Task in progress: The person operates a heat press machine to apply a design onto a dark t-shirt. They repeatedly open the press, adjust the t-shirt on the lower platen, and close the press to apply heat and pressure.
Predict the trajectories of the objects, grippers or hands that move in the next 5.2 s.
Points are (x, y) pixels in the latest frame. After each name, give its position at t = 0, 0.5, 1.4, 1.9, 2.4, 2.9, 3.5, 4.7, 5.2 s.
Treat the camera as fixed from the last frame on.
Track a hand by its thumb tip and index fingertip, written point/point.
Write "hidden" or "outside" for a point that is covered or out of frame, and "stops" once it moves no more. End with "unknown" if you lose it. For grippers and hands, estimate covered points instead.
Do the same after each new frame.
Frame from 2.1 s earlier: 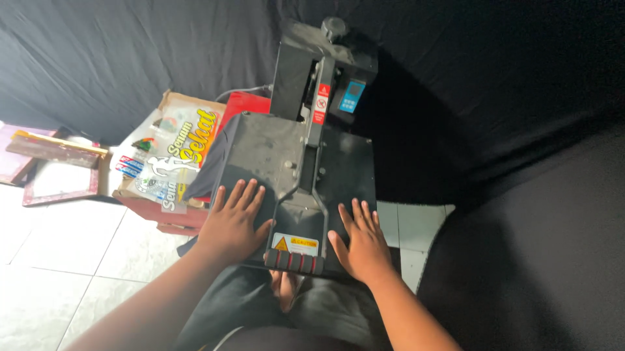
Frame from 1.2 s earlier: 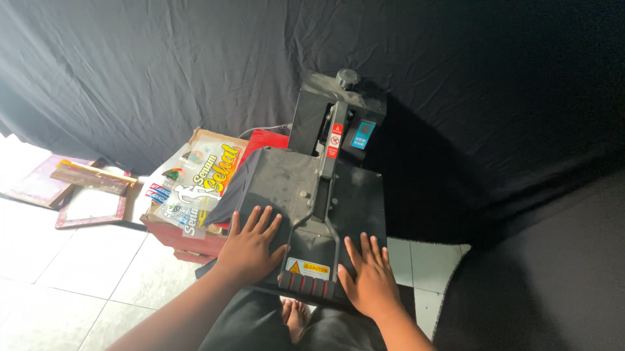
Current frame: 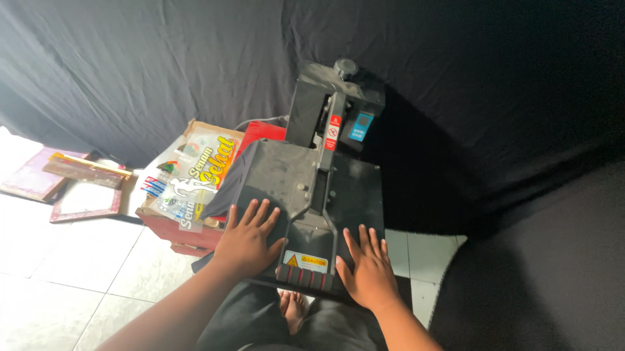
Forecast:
left hand: (285, 241)/(278, 209) (284, 241)/(274, 196) (283, 244)/(278, 201) (284, 243)/(278, 211) (285, 242)/(276, 210) (284, 244)/(273, 204) (288, 243)/(279, 212) (302, 287)/(305, 253) (280, 250)/(285, 226)
right hand: (338, 259)/(346, 231) (340, 258)/(360, 223) (340, 260)/(353, 225) (337, 261)/(343, 232) (337, 259)/(345, 230) (337, 259)/(351, 227) (339, 261)/(346, 231) (311, 296)/(304, 262) (338, 267)/(336, 240)

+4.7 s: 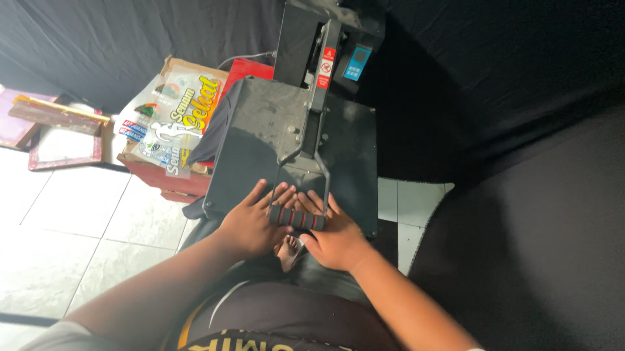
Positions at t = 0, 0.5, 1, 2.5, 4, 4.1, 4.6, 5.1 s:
left hand: (293, 230)/(296, 197) (270, 195)/(274, 171) (224, 169)/(206, 142) (231, 163)/(217, 148) (270, 236)/(272, 207) (252, 223)/(252, 192) (266, 193)/(254, 161) (277, 185)/(268, 152)
right hand: (302, 238)/(295, 207) (329, 211)/(327, 185) (375, 194)/(393, 181) (366, 191)/(385, 176) (325, 242)/(332, 208) (339, 239)/(345, 209) (335, 206)/(347, 177) (279, 229)/(293, 218)

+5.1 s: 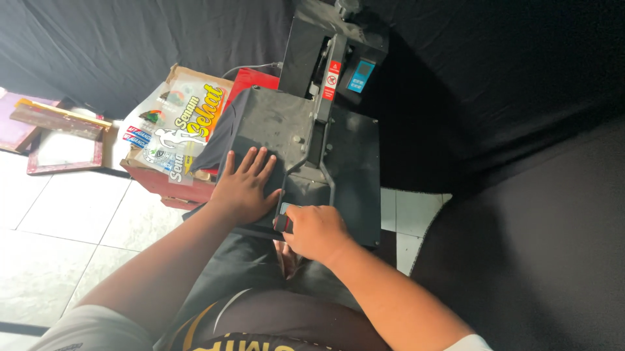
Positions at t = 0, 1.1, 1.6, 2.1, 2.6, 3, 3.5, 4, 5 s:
left hand: (282, 191)/(273, 159) (283, 197)/(277, 158) (284, 197)/(279, 165) (283, 196)/(279, 163) (282, 197)/(277, 158) (275, 193)/(267, 178) (333, 254)/(329, 217) (311, 242)/(311, 226) (229, 203)/(242, 190)
right hand: (283, 235)/(297, 224) (286, 234)/(296, 224) (285, 236)/(296, 223) (285, 232)/(297, 222) (287, 234)/(299, 225) (285, 236)/(295, 221) (340, 214)/(351, 188) (339, 224)/(351, 190) (349, 220)/(350, 196)

